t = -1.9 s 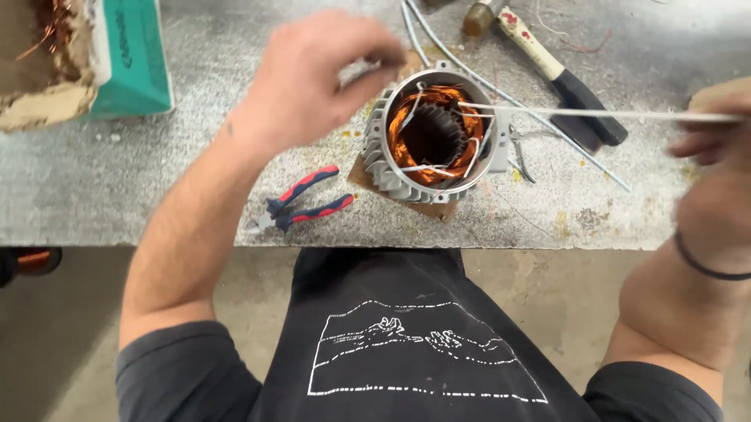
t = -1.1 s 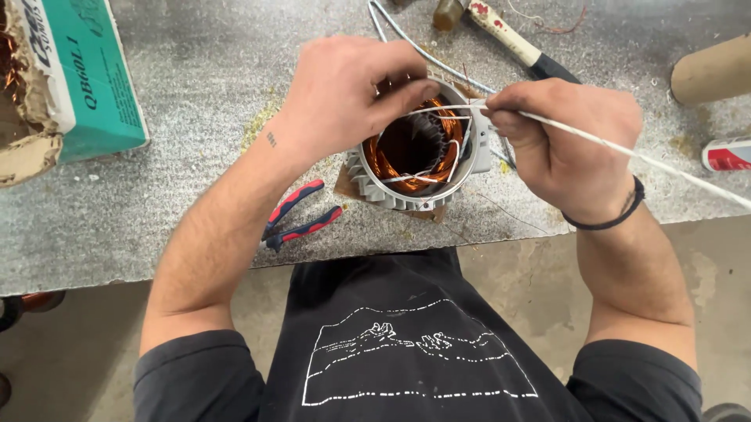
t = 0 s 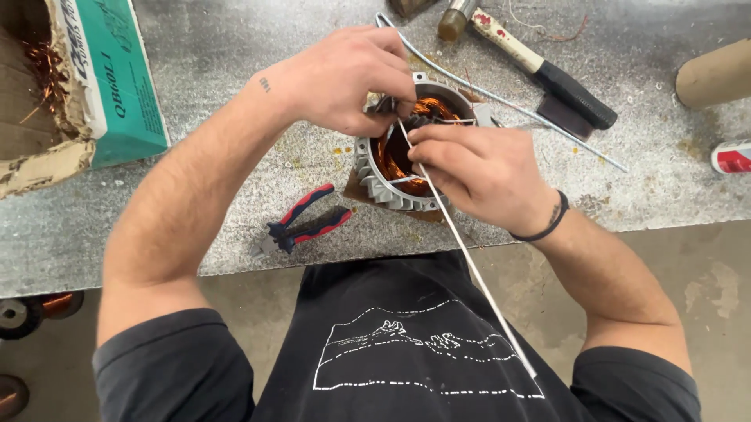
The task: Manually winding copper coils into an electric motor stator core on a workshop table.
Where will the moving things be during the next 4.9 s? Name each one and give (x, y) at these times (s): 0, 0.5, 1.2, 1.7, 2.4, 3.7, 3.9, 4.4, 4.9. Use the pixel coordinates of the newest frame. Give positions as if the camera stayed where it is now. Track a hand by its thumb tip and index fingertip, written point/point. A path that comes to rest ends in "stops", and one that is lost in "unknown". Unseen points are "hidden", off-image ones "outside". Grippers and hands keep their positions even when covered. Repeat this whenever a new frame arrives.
long white insulating sleeve: (466, 252) (559, 197) (361, 102) (323, 50) (341, 248) (395, 243) (394, 243) (400, 238) (460, 211)
left hand: (386, 120)/(397, 109) (395, 138)/(417, 128) (395, 124)/(410, 113) (399, 122)/(411, 112) (408, 150)/(416, 139) (379, 191)/(388, 161) (381, 186)/(390, 159) (382, 180)/(379, 153) (383, 182)/(376, 154)
right hand: (426, 163)/(419, 152) (446, 150)/(460, 145) (428, 133)/(432, 117) (428, 156)/(421, 127) (431, 162)/(422, 129) (423, 163)/(419, 140) (422, 162)/(417, 138) (446, 261)/(427, 251) (468, 228)/(472, 218)

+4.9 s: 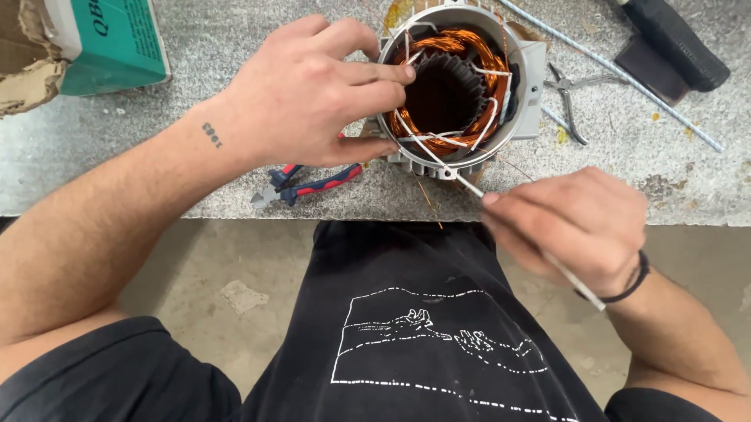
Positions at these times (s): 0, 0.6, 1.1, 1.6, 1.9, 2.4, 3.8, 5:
long white insulating sleeve: (475, 190) (496, 164) (493, 164) (504, 152) (497, 148) (498, 140) (574, 295) (340, 269)
left hand: (385, 141)/(378, 105) (376, 149)/(380, 106) (380, 151)/(386, 106) (374, 154)/(382, 112) (374, 151)/(383, 107) (376, 144)/(386, 98) (321, 294)/(310, 299) (320, 277)/(319, 269)
right hand: (482, 212)/(488, 202) (496, 173)/(506, 157) (493, 173)/(500, 159) (501, 163)/(513, 146) (499, 161)/(503, 139) (505, 163)/(504, 138) (575, 290)/(605, 276) (352, 262)/(343, 250)

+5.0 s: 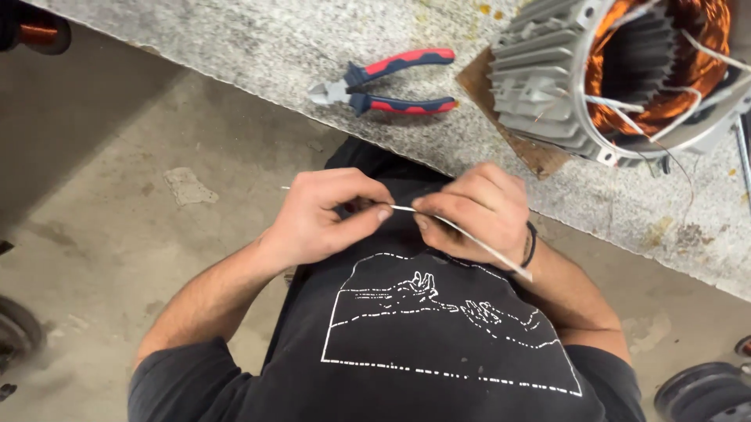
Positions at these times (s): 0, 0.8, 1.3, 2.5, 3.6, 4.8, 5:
long white insulating sleeve: (407, 209) (296, 78) (331, 101) hidden outside hidden hidden
red and blue cutting pliers: (381, 87) (348, 135) (319, 129) (488, 176) stops
left hand: (382, 210)/(383, 200) (265, 124)/(275, 119) (283, 142)/(295, 138) (313, 209)/(320, 199) (530, 126)/(590, 122) outside outside
right hand: (418, 205)/(423, 189) (352, 147)/(349, 116) (344, 141)/(313, 92) (360, 265)/(353, 251) (705, 302)/(710, 281) unknown

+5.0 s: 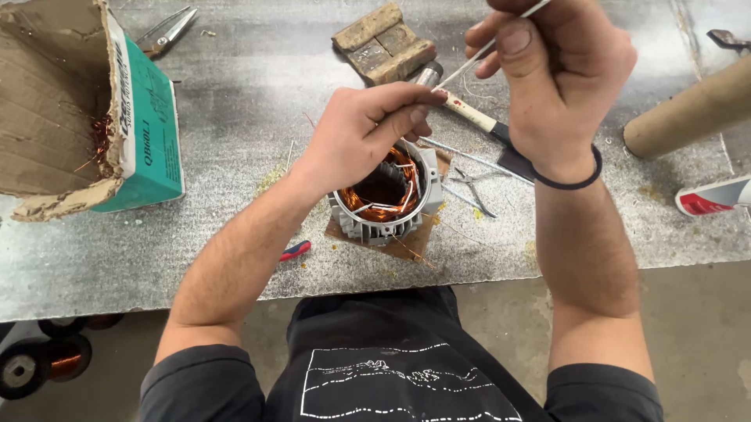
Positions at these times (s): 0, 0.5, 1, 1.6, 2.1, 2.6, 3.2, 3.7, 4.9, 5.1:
long white insulating sleeve: (507, 28) (497, 29) (496, 28) (501, 23) (503, 30) (499, 37) (496, 46) (512, 81) (516, 179) (526, 162)
left hand: (421, 112)/(443, 96) (421, 113)/(442, 100) (422, 114)/(443, 98) (422, 113)/(438, 101) (423, 114)/(437, 103) (422, 116)/(433, 103) (423, 122)/(432, 88) (395, 140)/(401, 132) (380, 162)/(392, 148) (391, 155)/(401, 144)
right hand: (510, 26)/(498, 14) (485, 31)/(476, 13) (475, 33)/(470, 9) (469, 35)/(464, 13) (475, 38)/(472, 10) (475, 41)/(471, 15) (450, 61)/(461, 30) (439, 100)/(455, 84) (433, 156)/(438, 147) (437, 147)/(439, 136)

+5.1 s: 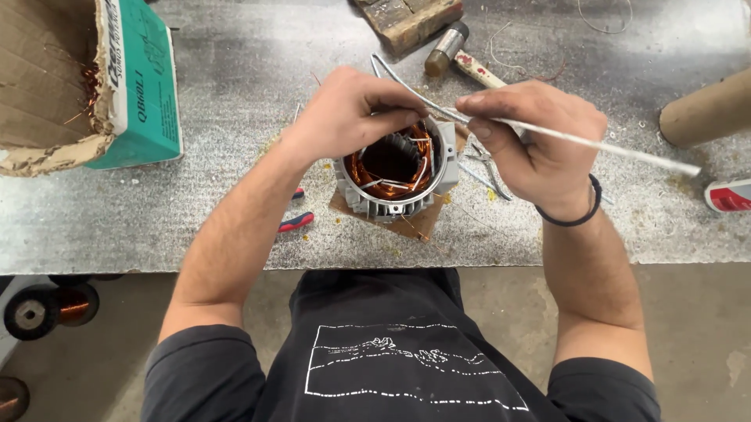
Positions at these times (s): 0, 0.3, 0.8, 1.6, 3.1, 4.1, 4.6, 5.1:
long white insulating sleeve: (569, 138) (507, 109) (496, 104) (441, 115) (459, 121) (416, 124) (425, 127) (435, 138)
left hand: (412, 119)/(424, 107) (414, 121)/(424, 110) (397, 126)/(406, 113) (372, 125)/(395, 116) (385, 129)/(379, 118) (383, 130)/(383, 111) (379, 132)/(376, 96) (381, 138)/(379, 108)
right hand: (469, 113)/(475, 101) (444, 109)/(444, 96) (432, 108)/(431, 94) (410, 123)/(407, 110) (411, 119)/(408, 104) (393, 127)/(385, 114) (392, 130)/(398, 115) (391, 133)/(394, 123)

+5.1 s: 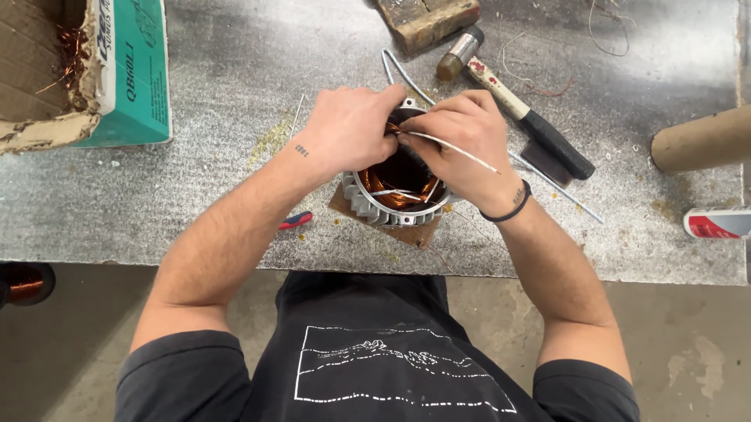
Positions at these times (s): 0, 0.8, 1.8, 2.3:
long white insulating sleeve: (448, 145) (462, 139) (449, 143) (477, 160)
left hand: (391, 139)/(390, 108) (413, 147)/(434, 95) (412, 140)/(428, 119) (387, 120)/(398, 113)
right hand: (405, 136)/(409, 126) (476, 155)/(498, 141) (456, 151)/(494, 136) (548, 139)/(537, 126)

